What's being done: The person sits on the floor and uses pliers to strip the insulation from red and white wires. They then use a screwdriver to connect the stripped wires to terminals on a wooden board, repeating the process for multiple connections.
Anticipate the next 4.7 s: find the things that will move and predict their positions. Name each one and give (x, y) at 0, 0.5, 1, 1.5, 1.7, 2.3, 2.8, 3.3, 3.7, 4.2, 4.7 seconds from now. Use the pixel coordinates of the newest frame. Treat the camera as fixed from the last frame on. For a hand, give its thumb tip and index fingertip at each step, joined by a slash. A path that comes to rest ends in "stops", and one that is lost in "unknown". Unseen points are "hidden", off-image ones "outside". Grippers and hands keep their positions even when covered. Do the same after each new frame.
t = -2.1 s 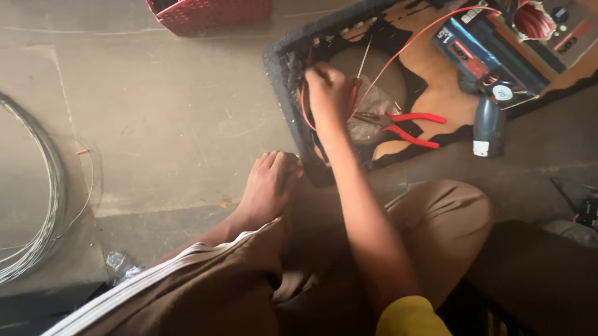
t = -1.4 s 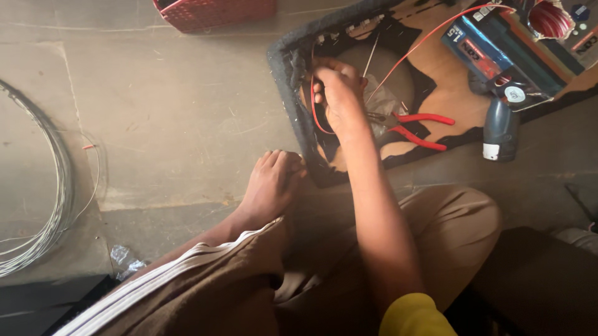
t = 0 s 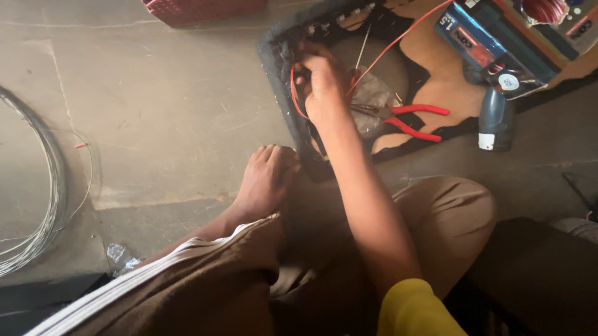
red-handled screwdriver: (357, 71) (357, 71) (357, 71) (357, 71) (357, 71) (397, 59) (405, 58) (346, 64) (343, 65) (338, 67) (335, 64)
long red and white wire: (361, 78) (353, 81) (355, 83) (363, 53) stops
left hand: (294, 167)/(292, 155) (290, 167)/(288, 155) (292, 165)/(292, 154) (285, 137)/(283, 130) (297, 62)/(276, 18) (305, 34)/outside (295, 30)/outside (293, 21)/outside (294, 21)/outside (290, 22)/outside (286, 22)/outside
right hand: (302, 54)/(303, 43) (298, 54)/(295, 42) (302, 52)/(299, 40) (391, 71)/(393, 67) (355, 81)/(363, 81) (368, 65)/(375, 67) (383, 54)/(418, 28) (334, 80)/(337, 79) (324, 80)/(333, 77) (320, 84)/(333, 84) (318, 85)/(333, 81)

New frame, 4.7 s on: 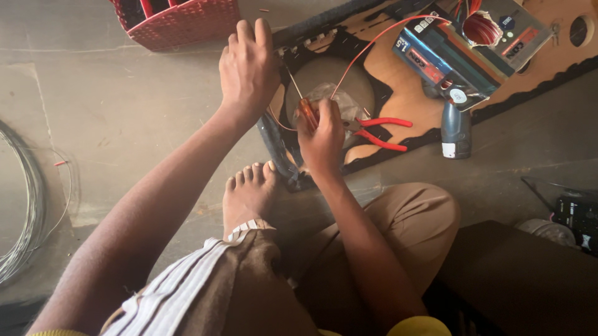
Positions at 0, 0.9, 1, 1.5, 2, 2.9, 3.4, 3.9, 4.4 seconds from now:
red-handled screwdriver: (304, 101) (296, 100) (297, 104) (298, 98) (297, 98) (299, 102) (296, 105) (295, 101) (291, 105)
left hand: (268, 58)/(260, 31) (269, 57)/(258, 31) (270, 60)/(257, 32) (262, 58)/(258, 27) (265, 57)/(256, 22) (265, 57)/(252, 24) (263, 59)/(250, 23) stops
right hand: (298, 113)/(312, 110) (298, 104)/(299, 110) (295, 106)/(299, 110) (297, 98)/(296, 105) (298, 100)/(298, 110) (292, 107)/(302, 104) (287, 109)/(301, 107) (293, 100)/(296, 103) (295, 97)/(290, 109)

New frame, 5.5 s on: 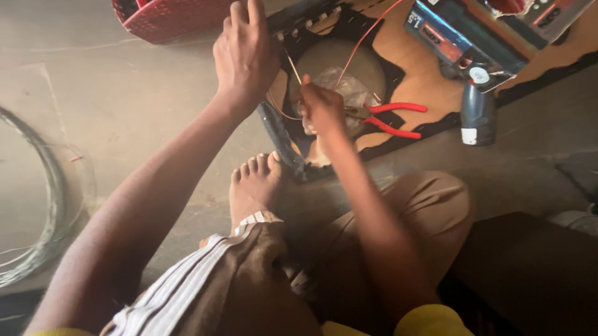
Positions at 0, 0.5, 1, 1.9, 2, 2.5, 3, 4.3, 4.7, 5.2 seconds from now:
red-handled screwdriver: (301, 85) (313, 85) (318, 94) (330, 93) (324, 91) (331, 96) (332, 100) (313, 114) (379, 99) (442, 94)
long red and white wire: (343, 72) (343, 72) (343, 72) (343, 72) (343, 72) (343, 72) (343, 72) (343, 72) (343, 72) (385, 114)
left hand: (269, 42)/(253, 1) (268, 42)/(250, 2) (268, 43)/(248, 2) (268, 38)/(251, 5) (266, 37)/(250, 4) (270, 39)/(250, 6) (269, 37)/(256, 10) (274, 63)/(265, 27) (298, 97)/(297, 73) (347, 155)/(345, 146)
right hand: (305, 82)/(301, 100) (302, 85)/(309, 93) (298, 92)/(308, 95) (302, 86)/(310, 92) (300, 79)/(308, 94) (299, 89)/(308, 92) (298, 89)/(308, 93) (294, 111)/(300, 106) (366, 106)/(370, 105) (382, 133)/(396, 97)

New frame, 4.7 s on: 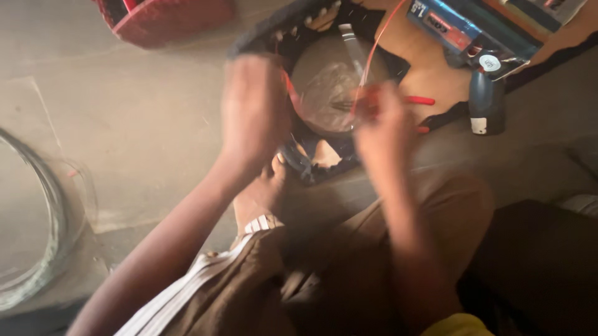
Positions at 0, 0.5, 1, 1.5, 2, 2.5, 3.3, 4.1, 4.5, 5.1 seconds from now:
red-handled screwdriver: (364, 89) (442, 82) (437, 109) stops
red-handled long-nose pliers: (388, 108) (388, 108) (379, 121) (389, 162) (364, 190) (332, 183) (340, 185) (504, 158) (522, 165) (457, 112)
long red and white wire: (360, 93) (390, 111) (388, 94) (371, 139) (362, 136) (369, 132) (372, 133) (375, 119) (370, 115) (339, 127)
short piece of red and white wire: hidden hidden hidden hidden hidden hidden hidden (306, 133) (295, 138) (295, 138)
striped cardboard wire box: (488, 24) (488, 24) (507, 4) (471, 33) (455, 39) stops
left hand: (284, 97)/(281, 71) (342, 156)/(339, 147) (358, 141)/(366, 125) (337, 191)/(350, 171) (343, 171)/(340, 160) (337, 171)/(344, 159) (335, 174)/(340, 163) (346, 214)/(357, 208) (343, 155)/(369, 144) (373, 2)/outside
right hand: (359, 103)/(363, 101) (379, 131)/(391, 91) (377, 146)/(393, 136) (421, 169)/(402, 155) (397, 200)/(387, 183) (368, 194)/(358, 170) (357, 189)/(367, 173) (487, 146)/(486, 136) (480, 145)/(483, 136) (418, 100)/(441, 68)

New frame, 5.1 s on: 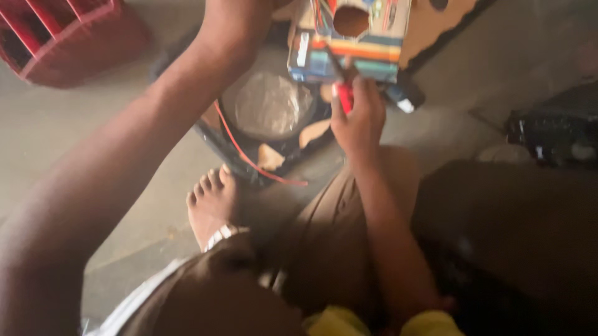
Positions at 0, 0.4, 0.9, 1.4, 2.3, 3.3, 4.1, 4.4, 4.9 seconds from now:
red-handled long-nose pliers: (343, 88) (340, 83) (269, 95) (240, 117) (239, 121) (243, 130) (246, 118) (256, 119) (227, 142)
long red and white wire: (275, 127) (258, 138) (236, 151) (236, 153) (235, 156) (224, 153) (273, 103) (280, 102) (269, 159)
left hand: (279, 8)/(282, 5) (253, 103)/(261, 95) (206, 123)/(211, 118) (215, 119)/(216, 110) (228, 127)/(211, 110) (231, 123)/(215, 113) (221, 114)/(219, 109) (242, 110)/(231, 108) (212, 110)/(210, 128)
right hand: (339, 89)/(350, 57) (335, 91)/(346, 64) (265, 116)/(258, 102) (245, 143)/(229, 116) (242, 152)/(236, 133) (240, 155)/(229, 128) (241, 150)/(239, 129) (243, 151)/(243, 127) (215, 166)/(215, 133)

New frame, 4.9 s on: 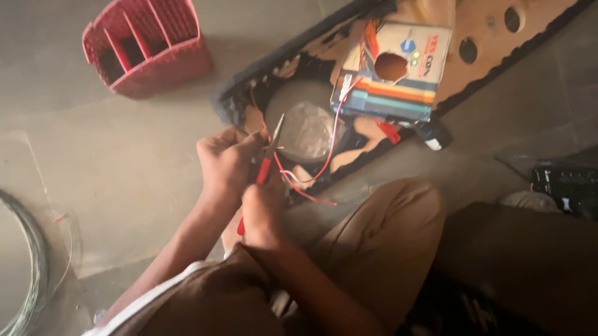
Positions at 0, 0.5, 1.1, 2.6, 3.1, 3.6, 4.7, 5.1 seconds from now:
red-handled long-nose pliers: (266, 162) (283, 172) (300, 114) stops
long red and white wire: (304, 182) (334, 168) (273, 169) (265, 167) (260, 165) (266, 166) (266, 165) (275, 172)
left hand: (259, 133)/(254, 149) (214, 150)/(220, 160) (241, 135)/(240, 139) (254, 135)/(250, 127) (251, 132)/(248, 124) (261, 134)/(253, 129) (255, 139)/(251, 130) (265, 143)/(268, 143)
right hand: (251, 183)/(255, 153) (256, 183)/(273, 173) (282, 139)/(285, 118) (276, 131)/(274, 139) (276, 130)/(267, 143) (270, 128)/(269, 127) (274, 132)/(270, 131) (280, 129)/(279, 133)

